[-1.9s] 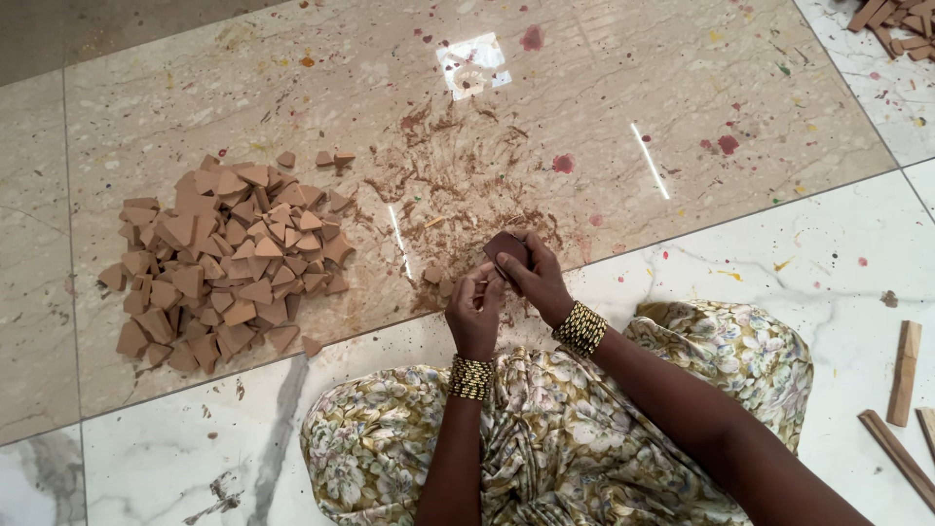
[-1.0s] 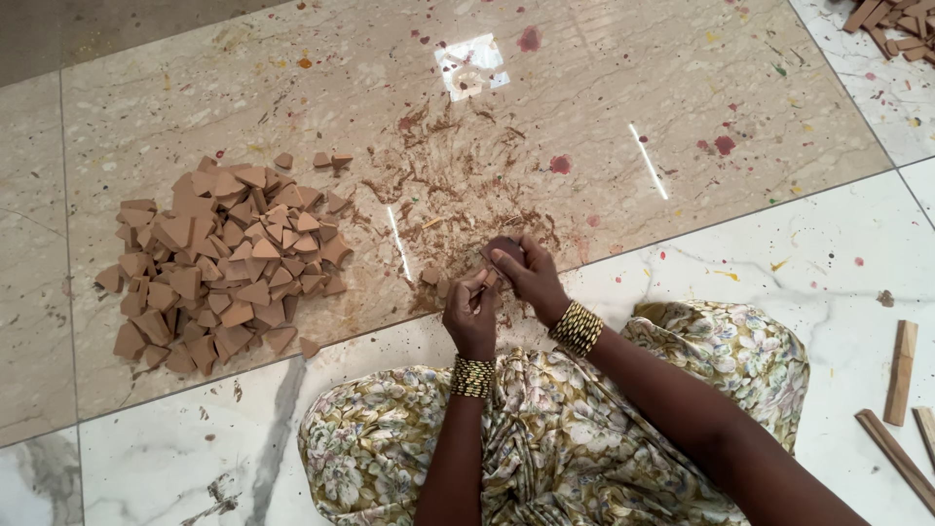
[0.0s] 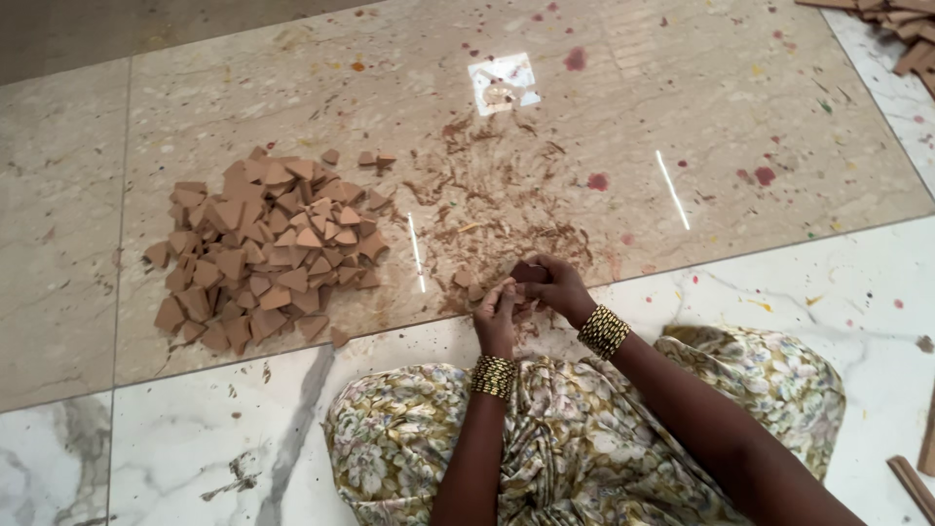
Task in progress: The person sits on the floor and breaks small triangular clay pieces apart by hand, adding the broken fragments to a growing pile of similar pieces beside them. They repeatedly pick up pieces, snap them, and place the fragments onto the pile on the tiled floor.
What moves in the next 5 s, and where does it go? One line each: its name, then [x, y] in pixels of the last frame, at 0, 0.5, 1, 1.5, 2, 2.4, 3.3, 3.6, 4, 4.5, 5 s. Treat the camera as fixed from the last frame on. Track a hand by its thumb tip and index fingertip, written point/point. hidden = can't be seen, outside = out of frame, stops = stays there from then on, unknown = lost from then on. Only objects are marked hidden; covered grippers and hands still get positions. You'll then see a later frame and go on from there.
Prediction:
dark maroon sandpaper piece: [529, 273] [457, 195] [592, 233] [548, 248] [519, 282] [497, 308] [521, 272] [527, 264] [512, 276] [533, 272] [468, 209]
small triangular clay piece: [510, 288] [446, 227] hidden hidden hidden hidden hidden hidden hidden hidden hidden
small triangular clay piece: hidden hidden [490, 286] [500, 290] hidden hidden [508, 291] [507, 282] [502, 290] [516, 287] hidden
left hand: [505, 284]/[511, 277] [449, 284]/[457, 278] [497, 281]/[495, 277] [492, 280]/[500, 276] [468, 289]/[502, 271] [477, 296]/[505, 276] [493, 287]/[509, 278] [495, 286]/[504, 270] [495, 286]/[505, 271] [509, 286]/[515, 282] [473, 278]/[467, 271]
right hand: [519, 284]/[519, 268] [451, 207]/[452, 190] [583, 261]/[582, 218] [528, 264]/[528, 252] [493, 319]/[491, 303] [502, 332]/[494, 311] [524, 282]/[528, 268] [526, 273]/[532, 257] [516, 283]/[520, 263] [522, 283]/[526, 268] [470, 214]/[467, 201]

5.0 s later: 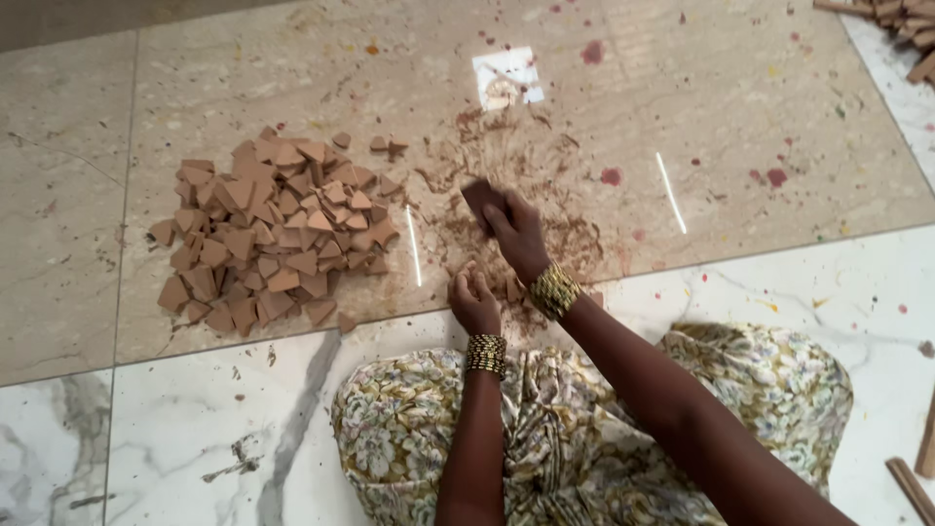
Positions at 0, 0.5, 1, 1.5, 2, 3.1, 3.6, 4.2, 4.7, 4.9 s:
dark maroon sandpaper piece: [481, 199] [564, 261] [538, 276] [527, 278] [532, 274] [542, 261] [544, 255] [530, 274] [552, 244] [545, 259]
small triangular clay piece: hidden [476, 271] [519, 285] hidden hidden [523, 293] [529, 279] [517, 286] [521, 273] [527, 281]
left hand: [480, 269]/[474, 262] [484, 266]/[477, 263] [516, 278]/[526, 266] [487, 281]/[528, 265] [488, 272]/[520, 262] [483, 275]/[527, 259] [515, 274]/[533, 267] [505, 273]/[515, 265] [511, 276]/[516, 263] [515, 281]/[521, 268]
right hand: [483, 203]/[480, 191] [569, 267]/[567, 263] [533, 278]/[538, 278] [523, 292]/[535, 276] [531, 276]/[537, 267] [544, 271]/[551, 253] [540, 270]/[542, 253] [540, 279]/[537, 275] [548, 268]/[545, 251] [539, 282]/[543, 281]

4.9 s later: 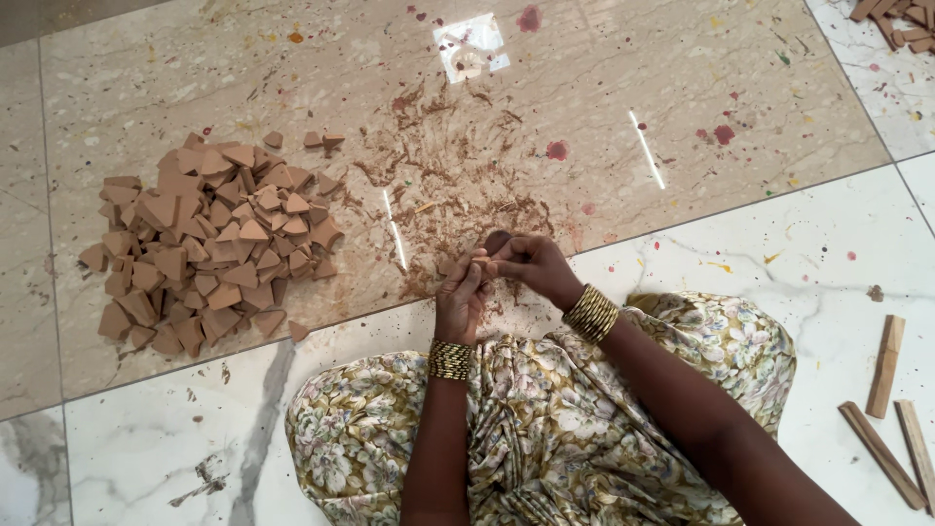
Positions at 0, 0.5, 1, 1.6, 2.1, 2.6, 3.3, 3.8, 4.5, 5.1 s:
dark maroon sandpaper piece: [498, 243] [566, 186] [496, 256] [491, 262] [505, 255] [372, 177] [501, 245] [488, 271] [489, 272] [484, 286]
small triangular clay piece: [484, 266] [478, 257] [481, 272] [481, 271] [486, 269] [368, 205] hidden hidden hidden hidden
left hand: [473, 267]/[478, 253] [469, 268]/[472, 252] [494, 269]/[492, 271] [473, 267]/[481, 254] [474, 263]/[484, 260] [400, 277]/[407, 268] [468, 269]/[465, 255] [461, 266]/[497, 261] [464, 267]/[466, 259] [451, 276]/[466, 248]
right hand: [494, 266]/[499, 266] [549, 209]/[555, 208] [489, 265]/[498, 242] [496, 267]/[486, 252] [496, 264]/[498, 241] [380, 186]/[369, 162] [501, 245]/[496, 234] [482, 277]/[479, 259] [492, 269]/[488, 256] [484, 295]/[474, 273]

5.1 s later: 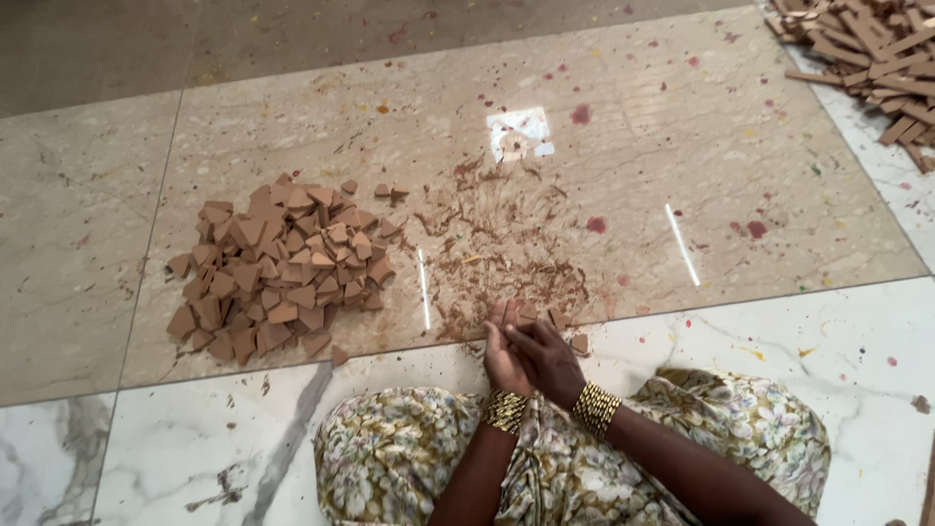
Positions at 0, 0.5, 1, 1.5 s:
dark maroon sandpaper piece: [514, 340] [522, 341] [507, 356] [529, 316]
left hand: [483, 328]/[500, 304] [482, 324]/[507, 305] [458, 326]/[491, 304] [503, 312]/[520, 298]
right hand: [513, 349]/[507, 326] [517, 347]/[512, 330] [508, 358]/[496, 344] [534, 319]/[527, 306]

